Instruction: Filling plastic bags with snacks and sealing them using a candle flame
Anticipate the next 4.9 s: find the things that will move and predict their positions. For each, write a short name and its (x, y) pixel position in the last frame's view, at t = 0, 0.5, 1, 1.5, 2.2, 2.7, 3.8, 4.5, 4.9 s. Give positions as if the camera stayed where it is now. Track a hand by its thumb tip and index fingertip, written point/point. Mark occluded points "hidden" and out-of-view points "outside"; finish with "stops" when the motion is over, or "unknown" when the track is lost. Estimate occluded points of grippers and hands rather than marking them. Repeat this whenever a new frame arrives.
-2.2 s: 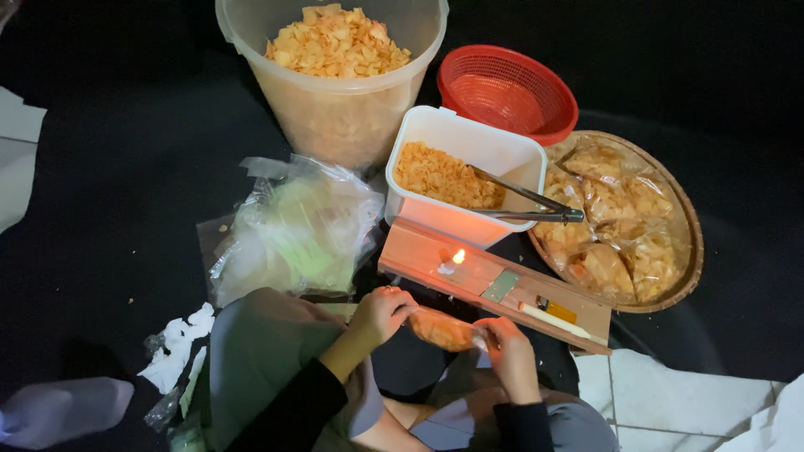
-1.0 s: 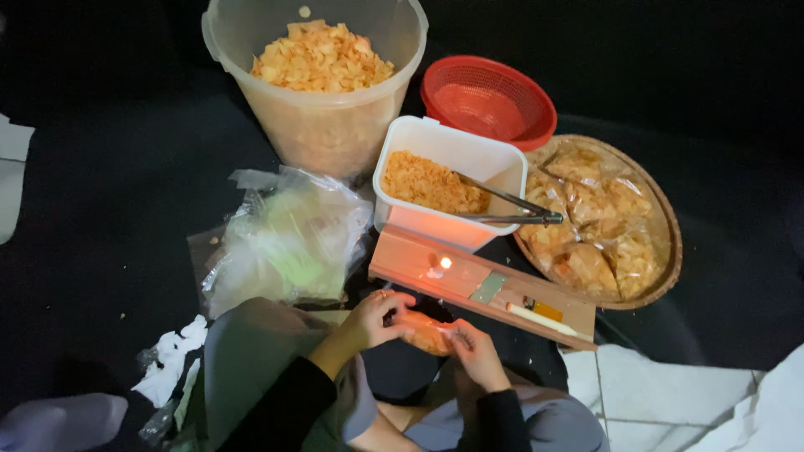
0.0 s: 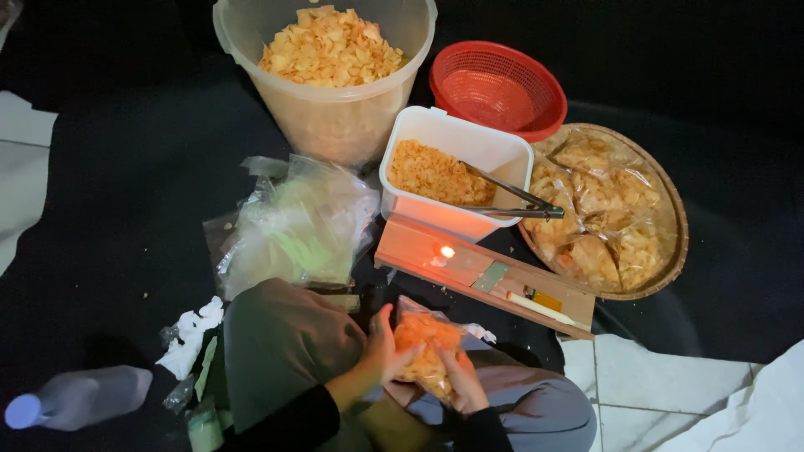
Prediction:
clear plastic bag of chips: (426, 348) (429, 340) (430, 345) (427, 333) (428, 336) (473, 316) (590, 200) stops
clear plastic bag of chips: (589, 261) (589, 261) (589, 261) (589, 261) (589, 261) (589, 261) (586, 254) (583, 250) (557, 265)
left hand: (422, 343)/(394, 311) (416, 337)/(427, 339) (423, 336)/(414, 330) (423, 350)/(412, 315) (424, 341)/(421, 319) (406, 319)/(404, 323) (413, 339)/(414, 336) (415, 337)/(414, 334) (431, 353)/(432, 330)
right hand: (436, 345)/(438, 340) (448, 331)/(460, 320) (454, 325)/(448, 321) (432, 346)/(434, 331) (444, 339)/(437, 336) (489, 326)/(487, 317) (578, 269)/(585, 266) (610, 246)/(608, 250) (592, 297)/(591, 301)

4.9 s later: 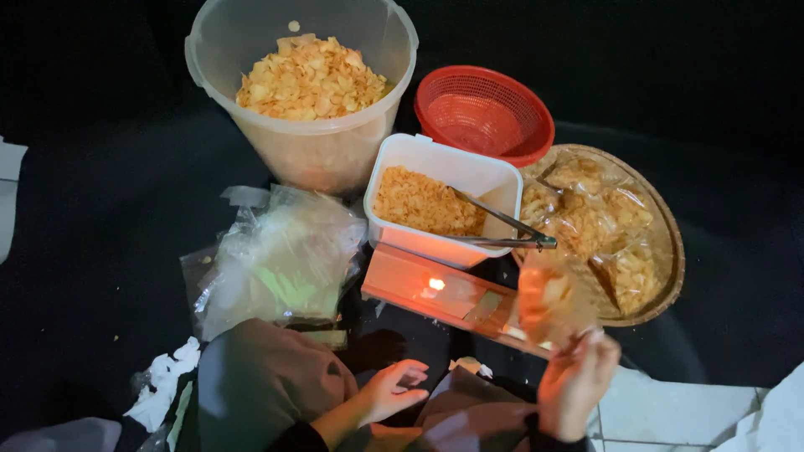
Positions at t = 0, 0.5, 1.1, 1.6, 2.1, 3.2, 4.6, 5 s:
clear plastic bag of chips: (553, 301) (411, 363) (418, 382) (412, 377) (419, 376) (438, 396) (414, 376) (415, 379)
left hand: (423, 396)/(424, 369) (412, 386)/(394, 324) (416, 396)/(418, 343) (407, 367)/(423, 351) (405, 361)/(413, 350) (412, 375)/(413, 339) (401, 394)/(400, 346) (403, 366)/(405, 360)
right hand: (591, 336)/(590, 340) (433, 403)/(429, 404) (438, 397)/(441, 378) (393, 407)/(405, 388) (446, 388)/(459, 397) (471, 349)/(453, 343) (437, 380)/(438, 383) (452, 367)/(443, 372)

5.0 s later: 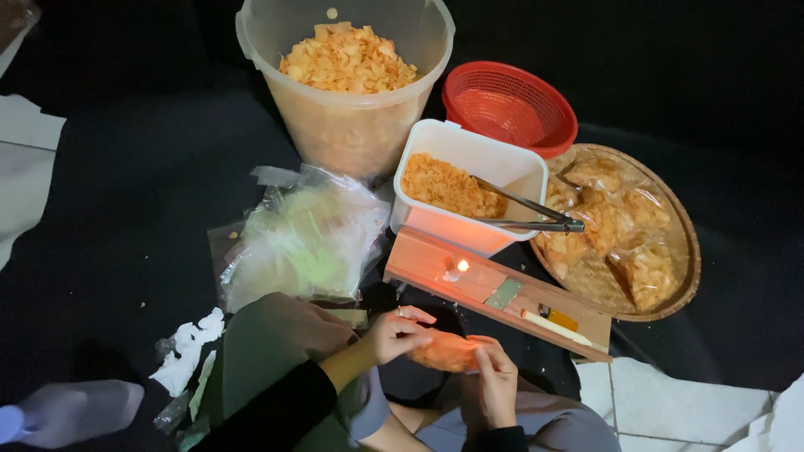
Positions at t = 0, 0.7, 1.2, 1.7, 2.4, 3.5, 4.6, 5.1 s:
clear plastic bag of chips: (445, 352) (440, 341) (436, 353) (434, 348) (444, 345) (434, 295) (439, 301) (443, 302)
metal tongs: (530, 215) (530, 215) (530, 215) (530, 215) (530, 215) (616, 249) hidden hidden
left hand: (430, 342)/(431, 336) (419, 318)/(420, 320) (431, 368)/(437, 326) (430, 357)/(444, 325) (429, 383)/(437, 320) (416, 329)/(408, 272) (416, 335)/(411, 272) (419, 337)/(413, 275)
right hand: (477, 346)/(468, 351) (486, 343)/(473, 345) (493, 337)/(482, 325) (461, 347)/(458, 341) (475, 328)/(471, 334) (675, 279)/(672, 251) unknown

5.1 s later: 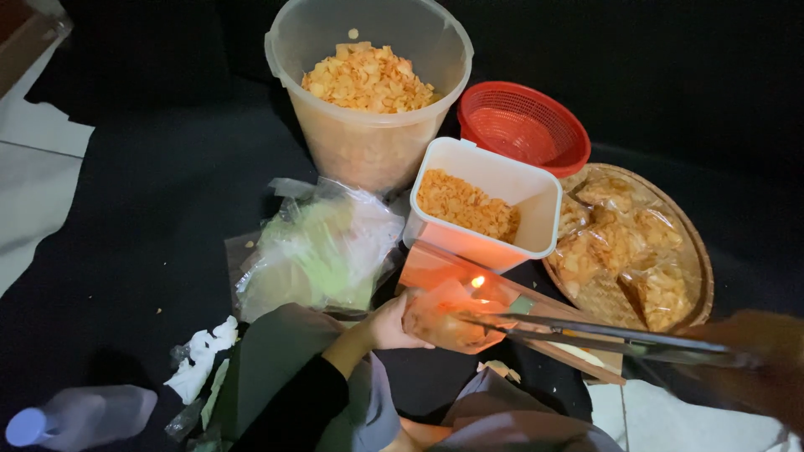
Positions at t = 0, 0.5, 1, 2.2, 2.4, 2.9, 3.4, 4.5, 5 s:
clear plastic bag of chips: (452, 316) (443, 310) (456, 333) (455, 331) (452, 328) (431, 297) (429, 289) (437, 311) (432, 292)
metal tongs: hidden (633, 249) (513, 201) (484, 200) (495, 197) (560, 198) (589, 291) (555, 224) (627, 246)
left hand: (428, 352)/(423, 289) (433, 348)/(435, 298) (435, 361)/(441, 303) (434, 360)/(445, 306) (431, 357)/(438, 300) (422, 327)/(416, 273) (422, 319)/(416, 264) (423, 342)/(426, 287) (422, 320)/(418, 269)

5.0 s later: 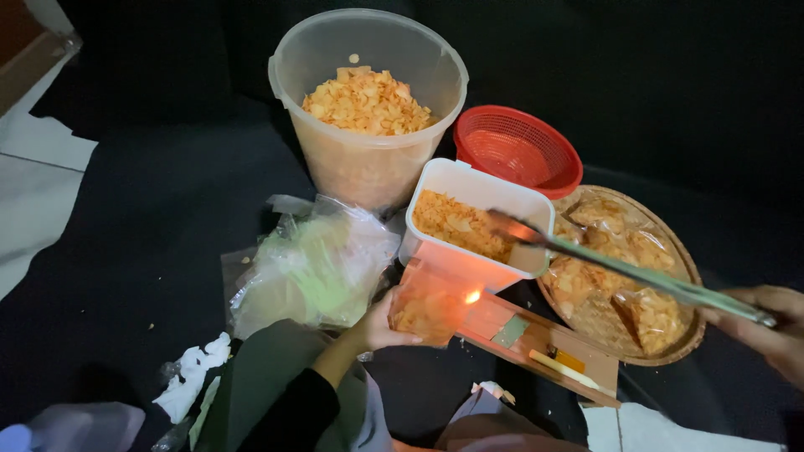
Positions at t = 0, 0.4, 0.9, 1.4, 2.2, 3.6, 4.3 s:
clear plastic bag of chips: (428, 311) (438, 318) (431, 335) (457, 350) (445, 360) (451, 362) (446, 368)
metal tongs: (622, 269) (606, 297) (512, 243) (534, 250) stops
left hand: (418, 340)/(415, 287) (425, 350)/(419, 296) (418, 369)/(419, 317) (436, 381)/(440, 322) (435, 337)/(427, 341) (438, 343)/(441, 330) (436, 345)/(440, 348)
right hand: (704, 315)/(703, 297) (683, 340)/(689, 317) (539, 267)/(559, 262) (501, 363)/(506, 306) (490, 346)/(475, 345) (495, 366)/(486, 369) (473, 367)/(471, 368)

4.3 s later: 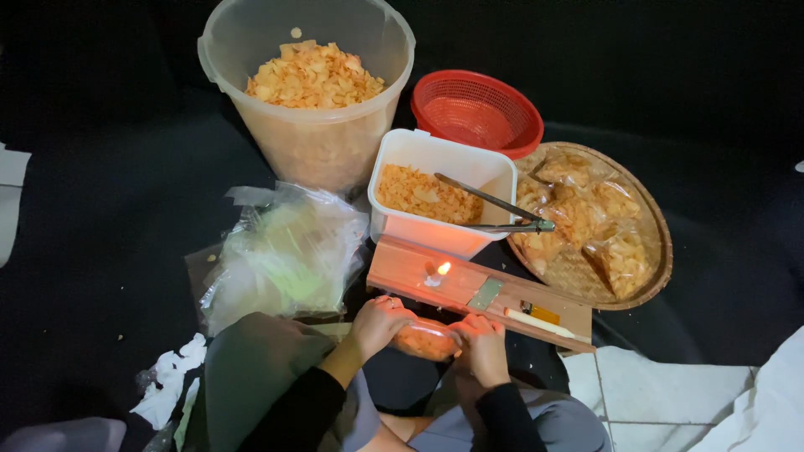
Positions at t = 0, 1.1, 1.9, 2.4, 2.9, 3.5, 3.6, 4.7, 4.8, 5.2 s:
clear plastic bag of chips: (425, 339) (413, 333) (426, 339) (428, 346) (444, 353) (443, 353) (441, 354) (432, 342) (429, 336) (419, 333)
left hand: (412, 318)/(417, 320) (391, 309)/(394, 308) (403, 313)/(407, 305) (408, 322)/(405, 325) (440, 334)/(428, 317) (426, 320)/(420, 325) (424, 323)/(421, 330) (418, 369)/(414, 306) (414, 368)/(411, 307) (407, 364)/(404, 309)
right hand: (451, 334)/(449, 335) (442, 353)/(442, 358) (460, 328)/(461, 329) (464, 337)/(461, 344) (491, 350)/(477, 354) (488, 334)/(477, 347) (485, 337)/(474, 350) (456, 322)/(452, 295) (455, 308)/(454, 293) (492, 231)/(516, 211)

